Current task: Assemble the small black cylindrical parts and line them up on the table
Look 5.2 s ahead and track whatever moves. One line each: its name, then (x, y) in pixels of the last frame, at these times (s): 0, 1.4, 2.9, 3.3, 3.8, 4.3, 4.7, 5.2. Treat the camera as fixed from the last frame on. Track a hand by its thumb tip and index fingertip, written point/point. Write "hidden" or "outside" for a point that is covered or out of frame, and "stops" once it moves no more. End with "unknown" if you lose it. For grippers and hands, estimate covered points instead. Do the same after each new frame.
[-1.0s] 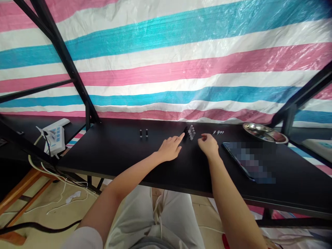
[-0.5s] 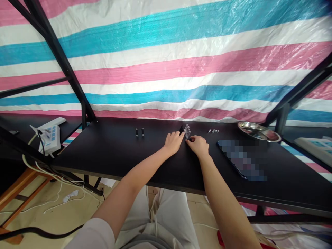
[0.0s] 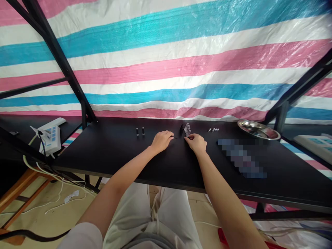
black cylindrical cap with thin wand: (172, 137) (162, 139) (150, 130) stops
small clear tube: (187, 137) (170, 141) (150, 134) stops
black cylindrical cap with thin wand: hidden hidden hidden hidden hidden hidden (182, 127) (166, 134)
left hand: (173, 137)/(173, 137) (163, 140)/(163, 138) (126, 125)/(130, 126) (128, 125)/(132, 126) (138, 125)/(142, 129) (178, 144)/(182, 131) (180, 135)/(183, 130) (167, 136)/(168, 135)
right hand: (185, 137)/(188, 137) (173, 142)/(173, 143) (149, 135)/(150, 135) (149, 134)/(150, 134) (167, 125)/(166, 126) (195, 136)/(197, 131) (186, 136)/(189, 135) (185, 135)/(187, 135)

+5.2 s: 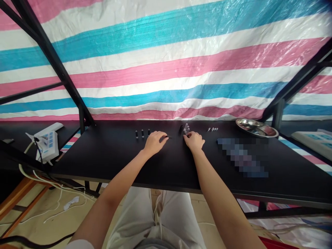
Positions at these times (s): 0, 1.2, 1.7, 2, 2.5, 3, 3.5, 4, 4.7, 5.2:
black cylindrical cap with thin wand: (166, 137) (155, 140) (158, 141) (157, 140) (154, 132) stops
small clear tube: (186, 135) (166, 140) (163, 141) (161, 140) (154, 135) stops
black cylindrical cap with thin wand: hidden hidden hidden hidden hidden hidden hidden hidden (176, 134) (161, 137)
left hand: (167, 138)/(168, 137) (159, 139)/(159, 138) (160, 143)/(160, 141) (159, 141)/(159, 139) (130, 129)/(138, 131) (131, 129)/(138, 132) (159, 139)/(162, 140) (181, 141)/(182, 129) (177, 135)/(177, 134) (164, 138)/(164, 138)
right hand: (185, 136)/(187, 136) (167, 141)/(167, 142) (164, 142)/(164, 143) (162, 141)/(162, 141) (154, 136)/(155, 137) (154, 136)/(155, 135) (189, 125)/(189, 126) (187, 136)/(189, 134) (185, 133)/(187, 132) (180, 135)/(181, 135)

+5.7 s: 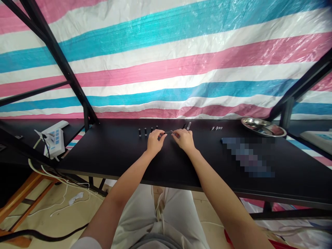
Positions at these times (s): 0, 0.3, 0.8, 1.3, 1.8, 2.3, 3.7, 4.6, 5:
black cylindrical cap with thin wand: (163, 133) (163, 134) (163, 134) (164, 137) (165, 139) (169, 131) (164, 127) stops
small clear tube: (173, 132) (173, 133) (170, 134) (169, 136) (169, 137) hidden (163, 131) stops
black cylindrical cap with thin wand: (184, 127) (184, 127) (184, 127) (184, 127) (184, 127) (184, 127) (184, 127) (166, 137) (164, 139)
small clear tube: (189, 125) (189, 125) (189, 125) (189, 125) (189, 125) (189, 125) (189, 125) (169, 138) (168, 138)
left hand: (166, 135)/(165, 134) (166, 134)/(165, 134) (167, 135)/(166, 135) (167, 138)/(166, 137) (166, 140)/(166, 138) (159, 131)/(161, 132) (164, 135)/(166, 138) (166, 139)/(168, 132) (167, 140)/(168, 137)
right hand: (173, 133)/(173, 135) (172, 134)/(173, 135) (173, 133)/(172, 134) (171, 136)/(171, 138) (172, 137)/(171, 139) (167, 134)/(168, 134) (186, 131)/(190, 130) (170, 140)/(173, 142) (169, 139)/(169, 142)

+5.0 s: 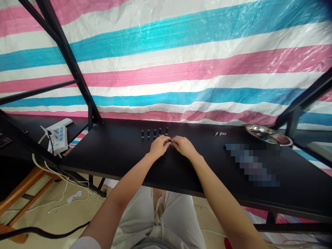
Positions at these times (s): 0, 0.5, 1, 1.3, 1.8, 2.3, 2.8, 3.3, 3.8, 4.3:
black cylindrical cap with thin wand: (168, 141) (165, 135) (166, 136) (166, 139) (167, 139) (175, 128) stops
small clear tube: (172, 140) (176, 137) (174, 136) (178, 135) (172, 138) (174, 131) (173, 133) stops
left hand: (170, 143)/(171, 140) (166, 136)/(167, 133) (169, 137)/(169, 134) (170, 139)/(170, 137) (170, 140)/(170, 137) (167, 139)/(168, 142) (168, 140)/(169, 142) (172, 148)/(172, 141) stops
right hand: (172, 142)/(172, 144) (175, 138)/(173, 137) (175, 138)/(173, 137) (178, 137)/(176, 134) (172, 140)/(171, 139) (172, 131)/(176, 134) (171, 134)/(174, 136) (172, 137)/(174, 134) (178, 140)/(178, 136) (195, 136)/(195, 129)

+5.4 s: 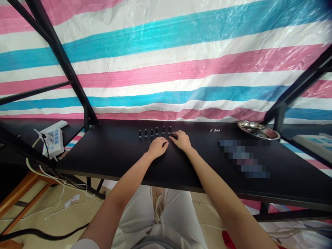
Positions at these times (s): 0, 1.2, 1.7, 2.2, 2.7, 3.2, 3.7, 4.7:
black cylindrical cap with thin wand: (170, 129) (164, 132) (162, 135) (160, 134) (162, 139) (163, 141) (164, 138) (184, 129)
small clear tube: (170, 133) (168, 131) (169, 131) (172, 131) (168, 139) (166, 140) (168, 138) (187, 129)
left hand: (168, 143)/(169, 143) (165, 136)/(163, 129) (165, 135)/(165, 136) (163, 136)/(163, 136) (164, 140)/(165, 140) (165, 142)/(165, 142) (165, 140)/(166, 137) (166, 142)/(168, 144)
right hand: (171, 136)/(172, 135) (170, 132)/(166, 130) (171, 131)/(167, 128) (176, 132)/(173, 131) (169, 141)/(168, 142) (168, 142)/(166, 143) (169, 139)/(170, 141) (182, 132)/(183, 134)

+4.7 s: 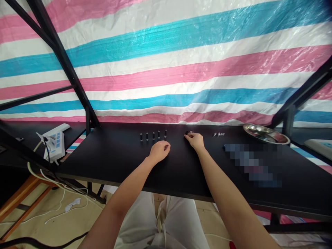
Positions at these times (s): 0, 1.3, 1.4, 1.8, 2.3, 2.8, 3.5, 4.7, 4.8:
small clear tube: (190, 133) (194, 138) (194, 138) (193, 140) (194, 138) (192, 135) (190, 132) stops
left hand: (169, 147)/(171, 149) (169, 146)/(171, 148) (168, 147)/(170, 149) (169, 147)/(170, 149) (169, 147)/(170, 149) (169, 147)/(171, 149) (169, 147)/(171, 149) (162, 143)/(165, 144) (162, 142)/(165, 144)
right hand: (185, 136)/(186, 138) (193, 139)/(191, 137) (193, 139)/(191, 137) (193, 138)/(191, 136) (193, 136)/(193, 134) (190, 137)/(189, 137) (188, 138)/(187, 137) (165, 138)/(167, 137) (164, 137)/(166, 136)

